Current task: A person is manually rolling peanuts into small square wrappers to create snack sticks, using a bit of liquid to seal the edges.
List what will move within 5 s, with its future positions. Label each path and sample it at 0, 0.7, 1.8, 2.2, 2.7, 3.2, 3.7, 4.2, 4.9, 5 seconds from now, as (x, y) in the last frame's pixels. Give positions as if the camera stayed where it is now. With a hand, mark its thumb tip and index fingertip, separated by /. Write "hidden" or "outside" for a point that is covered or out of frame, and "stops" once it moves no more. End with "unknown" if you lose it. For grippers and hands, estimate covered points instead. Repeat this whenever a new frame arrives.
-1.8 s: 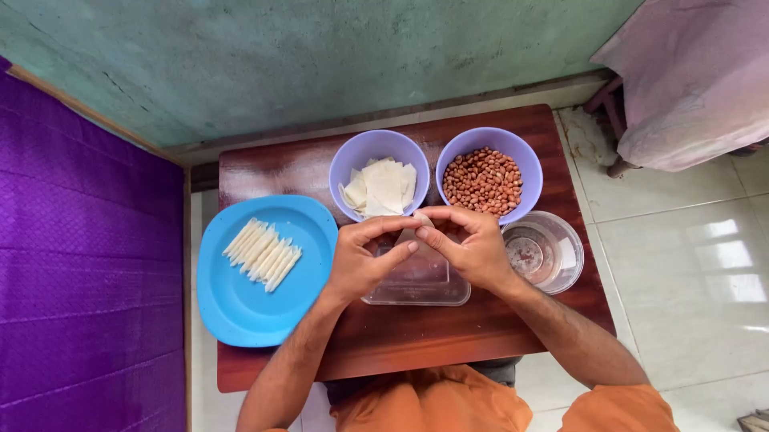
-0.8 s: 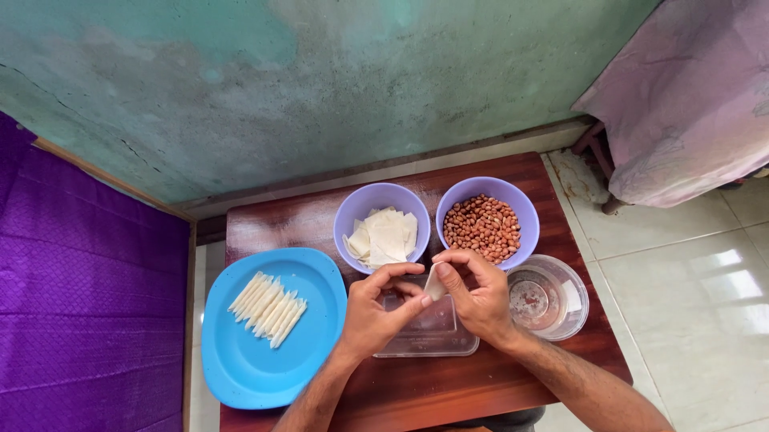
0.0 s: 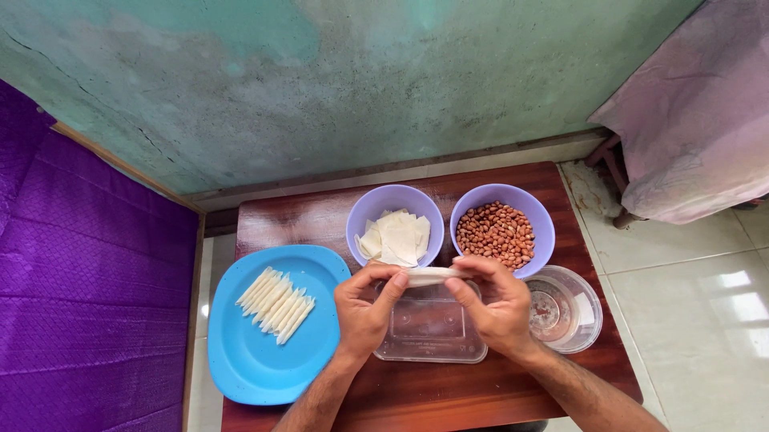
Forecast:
thin white pastry wrapper: (430, 276) (430, 288) (441, 295) (432, 289) (429, 286) (438, 292) (431, 279) (440, 284) (440, 295) (442, 295)
left hand: (404, 275)/(405, 275) (433, 291)/(433, 278) (433, 312)/(428, 293) (430, 289)/(428, 285) (410, 274)/(410, 273) (430, 288)/(414, 266) (415, 279)/(402, 268) (430, 292)/(412, 277) (412, 284)/(407, 275) (417, 288)/(409, 275)
right hand: (451, 286)/(457, 261) (435, 297)/(439, 268) (456, 282)/(461, 252) (435, 298)/(442, 270) (442, 285)/(447, 258) (449, 279)/(452, 253) (438, 289)/(447, 251) (450, 275)/(447, 261) (459, 286)/(447, 287) (457, 288)/(447, 289)

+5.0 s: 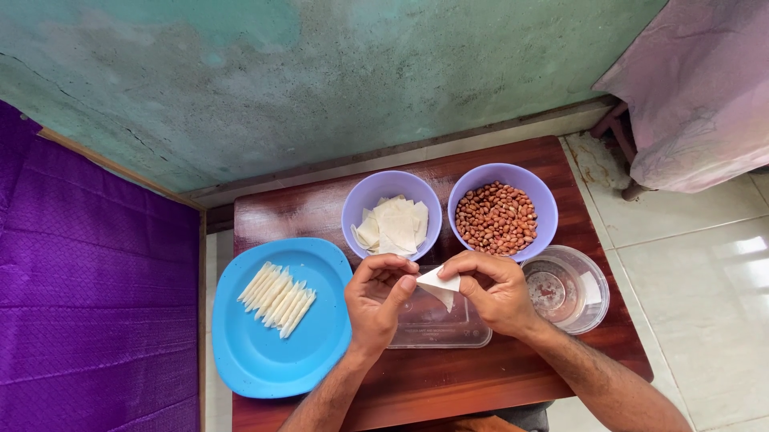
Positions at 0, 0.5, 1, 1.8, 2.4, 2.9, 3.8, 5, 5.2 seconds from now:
thin white pastry wrapper: (439, 284) (438, 282) (435, 278) (425, 267) (423, 258) (436, 276) (428, 284) (433, 295) (434, 319)
left hand: (412, 278)/(404, 266) (427, 281)/(421, 274) (450, 305)/(433, 276) (410, 276)/(415, 271) (418, 278)/(407, 254) (432, 294)/(426, 273) (433, 293)/(424, 258) (427, 302)/(421, 272) (423, 322)/(423, 299)
right hand: (454, 276)/(444, 278) (446, 282)/(440, 275) (441, 275)/(435, 269) (447, 273)/(440, 260) (434, 284)/(432, 247) (437, 288)/(447, 240) (440, 282)/(440, 277) (441, 280)/(434, 280) (445, 307)/(436, 299)

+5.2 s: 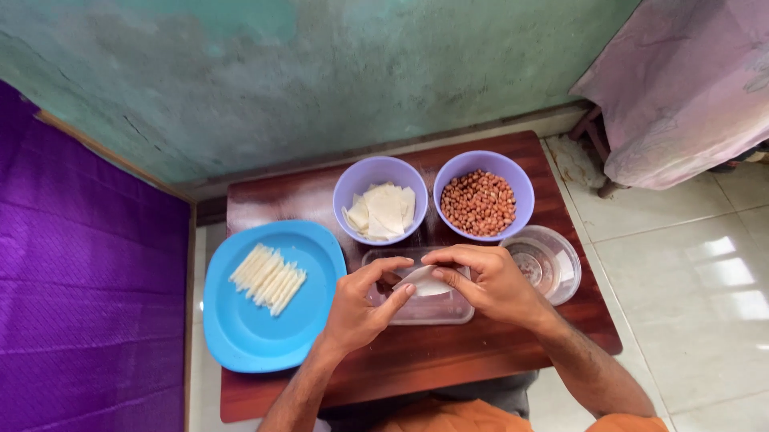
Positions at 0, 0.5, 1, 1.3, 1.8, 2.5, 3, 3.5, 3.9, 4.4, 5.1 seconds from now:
thin white pastry wrapper: (423, 282) (423, 310) (408, 292) (419, 295) (428, 302) stops
left hand: (413, 285)/(413, 263) (402, 317)/(405, 306) (400, 319)/(401, 309) (403, 321)/(412, 309) (415, 325)/(421, 303) (463, 300)/(457, 286) (471, 227)/(467, 201) (459, 198)/(460, 189) (462, 172)/(464, 174) (460, 180)/(453, 183) (456, 195)/(459, 182)
right hand: (432, 268)/(424, 262) (424, 307)/(414, 296) (425, 297)/(418, 283) (443, 306)/(431, 299) (455, 308)/(438, 291) (484, 233)/(466, 188) (483, 187)/(476, 181) (500, 174)/(483, 167) (503, 167)/(487, 164) (503, 169)/(480, 166) (502, 190)/(503, 192)

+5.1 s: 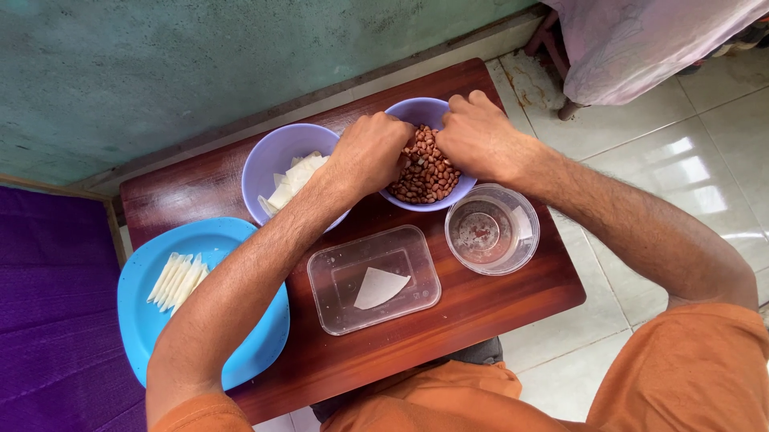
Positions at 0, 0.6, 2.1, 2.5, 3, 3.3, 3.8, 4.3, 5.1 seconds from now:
pinch of red peanuts: hidden hidden hidden hidden hidden hidden hidden (400, 212) (389, 298)
left hand: (399, 160)/(401, 143) (395, 157)/(396, 147) (401, 163)/(397, 149) (403, 163)/(400, 148) (418, 175)/(416, 139) (431, 191)/(436, 151) (403, 178)/(411, 160) (396, 220)/(402, 216) (379, 309)/(375, 305)
right hand: (452, 145)/(454, 147) (447, 153)/(450, 158) (434, 151)/(442, 149) (434, 156)/(443, 154) (448, 140)/(448, 136) (454, 124)/(461, 118) (440, 147)/(450, 149) (403, 209)/(395, 208) (389, 297)/(381, 293)

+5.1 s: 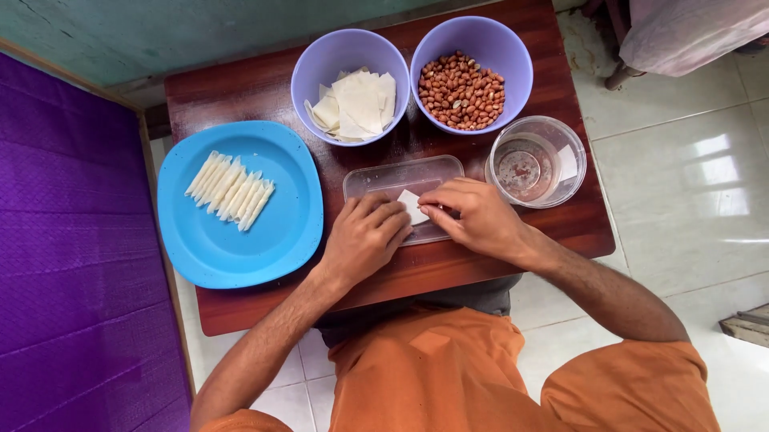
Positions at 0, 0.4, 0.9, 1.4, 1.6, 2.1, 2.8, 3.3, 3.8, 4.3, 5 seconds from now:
thin white pastry wrapper: (411, 208) (408, 192) (406, 191) (404, 190) (403, 190) (405, 188) (402, 189) (403, 188) (401, 188) (399, 187) (400, 194)
left hand: (410, 222)/(407, 217) (403, 209)/(401, 203) (403, 210)/(405, 207) (402, 207)/(403, 204) (403, 208)/(401, 204) (403, 204)/(400, 200) (404, 205)/(402, 202) (402, 200)/(399, 199) (402, 203)/(398, 198) (401, 200)/(399, 199) (401, 206)/(396, 205)
right hand: (425, 207)/(417, 202) (416, 206)/(412, 201) (415, 208)/(413, 205) (413, 206)/(419, 206) (413, 205)/(419, 205) (414, 205)/(417, 203) (412, 201)/(412, 198) (409, 199)/(412, 199) (407, 197)/(414, 198) (413, 194)/(412, 194) (407, 200)/(412, 199)

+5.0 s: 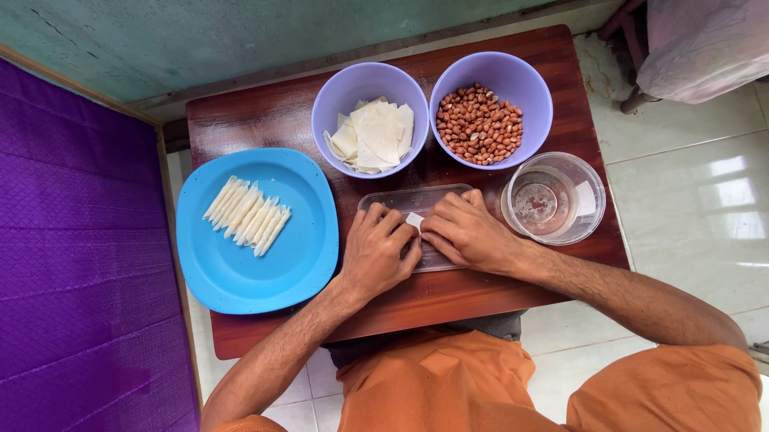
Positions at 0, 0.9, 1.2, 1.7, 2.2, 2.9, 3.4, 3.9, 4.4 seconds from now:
thin white pastry wrapper: (415, 222) (411, 220) (412, 219) (413, 216) (411, 212) (410, 209) (410, 207) (409, 212) (416, 178)
left hand: (416, 237)/(412, 236) (415, 233)/(411, 233) (413, 233)/(411, 231) (409, 229)/(408, 226) (409, 229)/(407, 224) (408, 222)/(407, 219) (406, 218)/(405, 213) (407, 217)/(409, 206) (428, 199)/(424, 190)
right hand: (424, 232)/(428, 231) (421, 228)/(424, 228) (421, 229)/(424, 228) (423, 222)/(423, 226) (419, 218)/(423, 221) (419, 217)/(416, 215) (417, 214)/(415, 213) (416, 217)/(418, 212) (443, 187)/(444, 176)

